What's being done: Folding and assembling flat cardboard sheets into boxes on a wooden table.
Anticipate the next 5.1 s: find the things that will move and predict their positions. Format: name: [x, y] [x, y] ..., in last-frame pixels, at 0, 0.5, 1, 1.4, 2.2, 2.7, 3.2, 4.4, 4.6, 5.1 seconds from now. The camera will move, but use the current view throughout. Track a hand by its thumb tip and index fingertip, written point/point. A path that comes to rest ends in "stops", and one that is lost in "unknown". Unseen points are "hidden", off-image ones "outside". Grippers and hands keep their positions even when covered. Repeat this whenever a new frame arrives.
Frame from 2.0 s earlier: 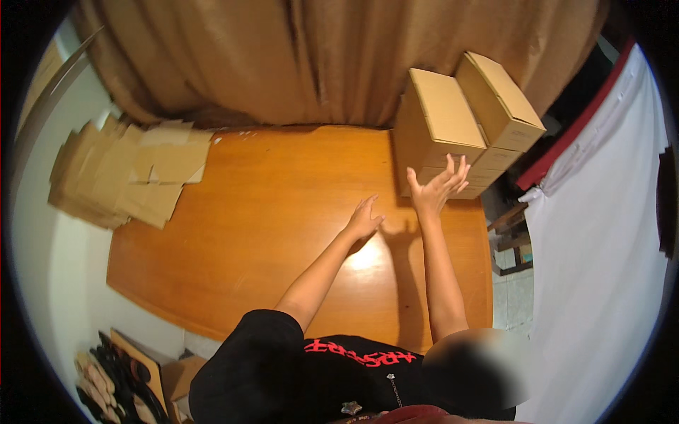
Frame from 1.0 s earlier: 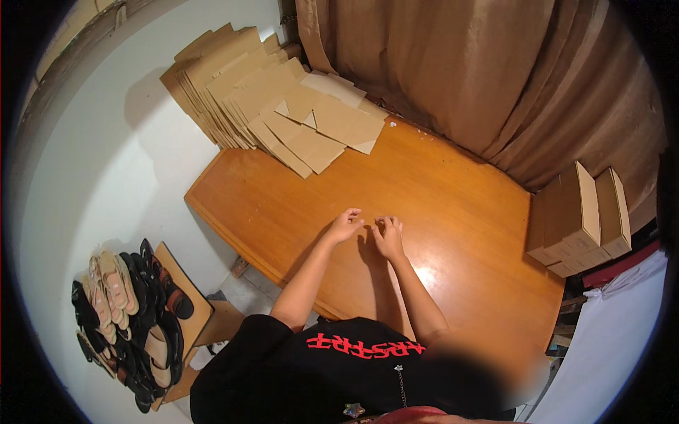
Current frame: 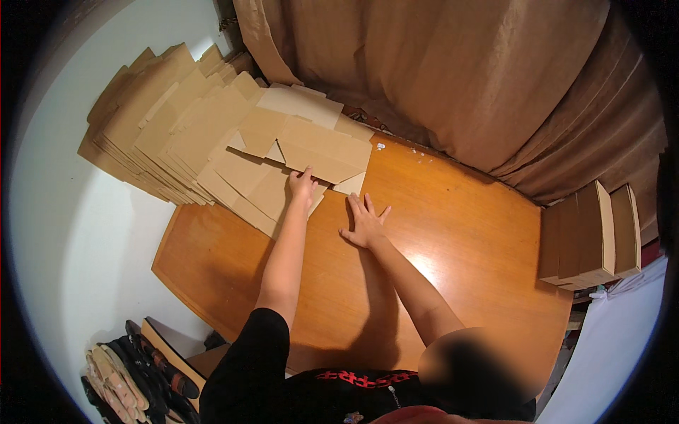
brown cardboard box: [306, 146] [313, 161] [427, 262] [441, 310] [485, 344] [470, 319] [451, 318] [451, 342] stops
left hand: [310, 169]/[306, 170] [331, 200]/[323, 200] [419, 301]/[403, 285] [442, 326]/[420, 291] [430, 313]/[440, 302] [426, 283]/[433, 269] [398, 269]/[408, 255] [407, 355]/[393, 306] [409, 359]/[393, 308] [420, 358]/[421, 315]
right hand: [343, 233]/[353, 197] [358, 247]/[383, 214] [404, 319]/[413, 294] [433, 344]/[434, 324] [490, 332]/[524, 325] [494, 311]/[505, 290] [503, 307]/[489, 313] [497, 312]/[515, 295] [493, 304]/[510, 287] [487, 326]/[492, 319]

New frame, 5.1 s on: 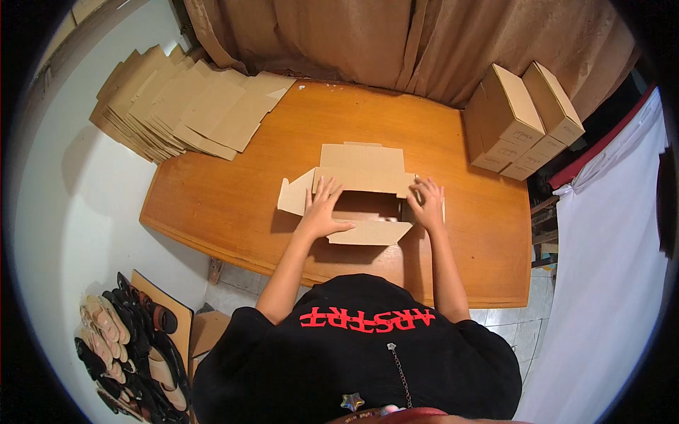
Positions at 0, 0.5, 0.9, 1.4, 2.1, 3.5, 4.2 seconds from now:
left hand: [351, 229]/[338, 183] [354, 226]/[341, 191] [354, 226]/[341, 190] [311, 199]/[287, 177] [345, 220]/[335, 198] [339, 192]/[322, 170] [326, 203]/[314, 200]
right hand: [412, 195]/[416, 191] [436, 195]/[433, 192] [390, 198]/[411, 172] [388, 203]/[408, 173] [385, 199]/[409, 172] [385, 197]/[410, 172] [392, 183]/[413, 170]

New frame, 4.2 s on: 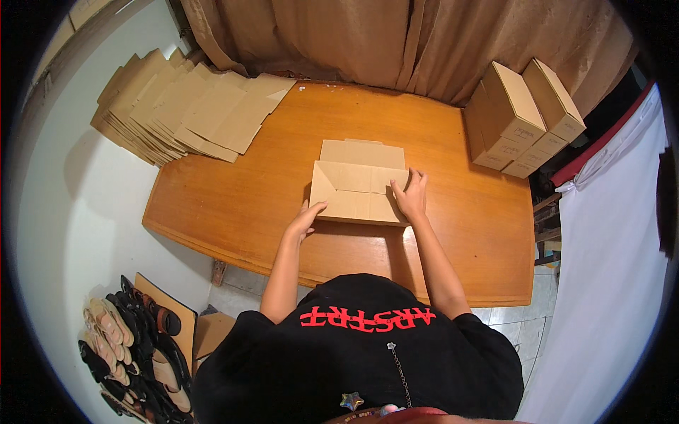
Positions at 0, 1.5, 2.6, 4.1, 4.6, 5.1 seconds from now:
brown cardboard box: [361, 190] [361, 181] [362, 188] [363, 175] [467, 103] [529, 86]
left hand: [327, 204]/[315, 201] [315, 200]/[301, 183] [339, 205]/[309, 182] [328, 166]/[311, 159] [433, 81]/[414, 64] [516, 131]/[508, 95]
right hand: [393, 183]/[413, 170] [404, 181]/[409, 176] [386, 212]/[398, 194] [388, 226]/[409, 185] [473, 167]/[517, 139] [523, 104]/[557, 106]

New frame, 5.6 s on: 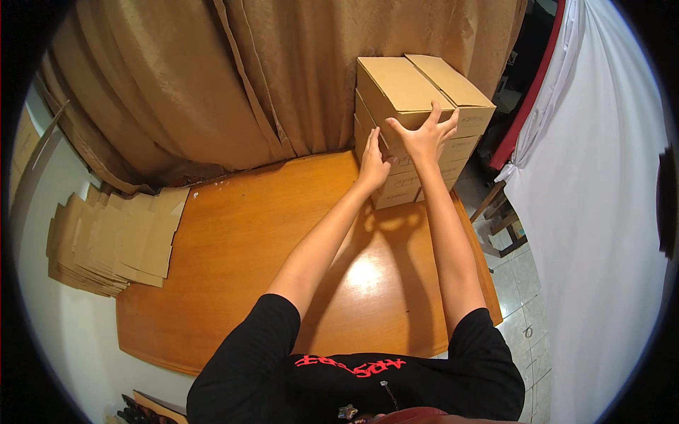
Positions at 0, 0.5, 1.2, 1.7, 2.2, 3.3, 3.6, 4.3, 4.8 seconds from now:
brown cardboard box: [152, 233] [152, 233] [152, 233] [152, 233] [152, 233] [154, 243] [187, 269] [262, 289] [268, 287]
left hand: [391, 159]/[375, 128] [393, 182]/[374, 152] [336, 265]/[333, 252] [257, 310]/[251, 301] [196, 304]/[188, 297] [149, 274]/[146, 265] [156, 286]/[156, 276] [207, 266]/[206, 254] [222, 295]/[220, 286]
right hand: [390, 120]/[437, 101] [418, 129]/[455, 118] [339, 273]/[345, 261] [265, 315]/[266, 304] [206, 312]/[206, 298] [213, 288]/[218, 272] [232, 265]/[255, 240] [343, 283]/[350, 276] [352, 285]/[358, 273]

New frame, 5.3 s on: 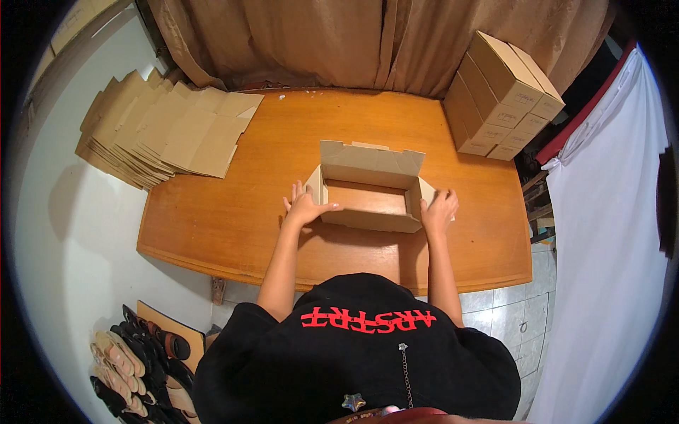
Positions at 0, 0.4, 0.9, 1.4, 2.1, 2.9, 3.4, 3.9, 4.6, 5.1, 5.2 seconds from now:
brown cardboard box: [370, 189] [373, 195] [374, 197] [375, 197] [378, 201] [376, 197] stops
left hand: [335, 210]/[306, 188] [334, 216]/[312, 187] [324, 208]/[317, 181] [325, 208]/[332, 179] [361, 240]/[349, 188] [358, 224]/[345, 194] [343, 200]/[339, 184] [362, 227]/[358, 206] [363, 231]/[356, 207] [354, 228]/[357, 212] [359, 211]/[359, 203]
right hand: [427, 202]/[441, 190] [425, 197]/[431, 170] [429, 200]/[433, 180] [428, 205]/[430, 191] [425, 205]/[432, 193] [402, 208]/[432, 185] [398, 206]/[427, 181] [396, 205]/[426, 180] [396, 205]/[427, 182] [420, 189]/[426, 183] [422, 190]/[426, 184]

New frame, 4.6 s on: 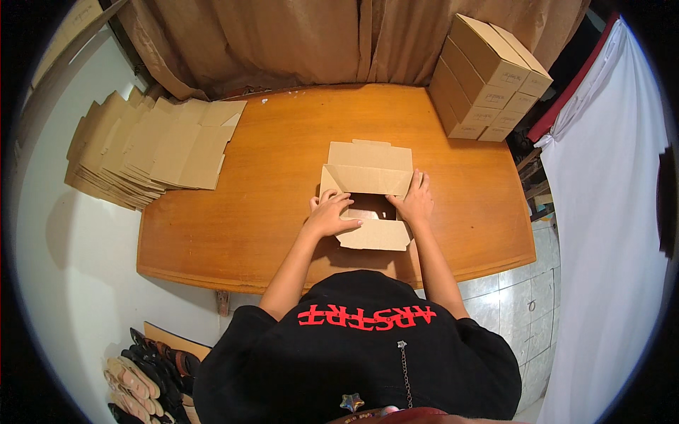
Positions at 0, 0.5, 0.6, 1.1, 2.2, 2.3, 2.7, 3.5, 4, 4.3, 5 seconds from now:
brown cardboard box: [368, 194] [369, 190] [370, 190] [370, 190] [339, 144] [328, 155] [346, 168] [362, 170] [362, 179] stops
left hand: [360, 229]/[350, 204] [350, 226]/[351, 210] [354, 208]/[353, 200] [351, 196]/[334, 172] [347, 192]/[336, 162] [358, 203]/[360, 180] [370, 227]/[366, 202] [313, 200]/[310, 196] [316, 201]/[313, 197] [322, 203]/[301, 188] [337, 201]/[317, 186]
right hand: [391, 198]/[420, 171] [414, 179]/[419, 173] [416, 181]/[419, 174] [399, 198]/[422, 173] [391, 171]/[399, 161] [387, 170]/[394, 163] [384, 181]/[396, 179] [402, 154]/[419, 148] [418, 158]/[414, 150] [399, 196]/[404, 190] [385, 205]/[395, 189]

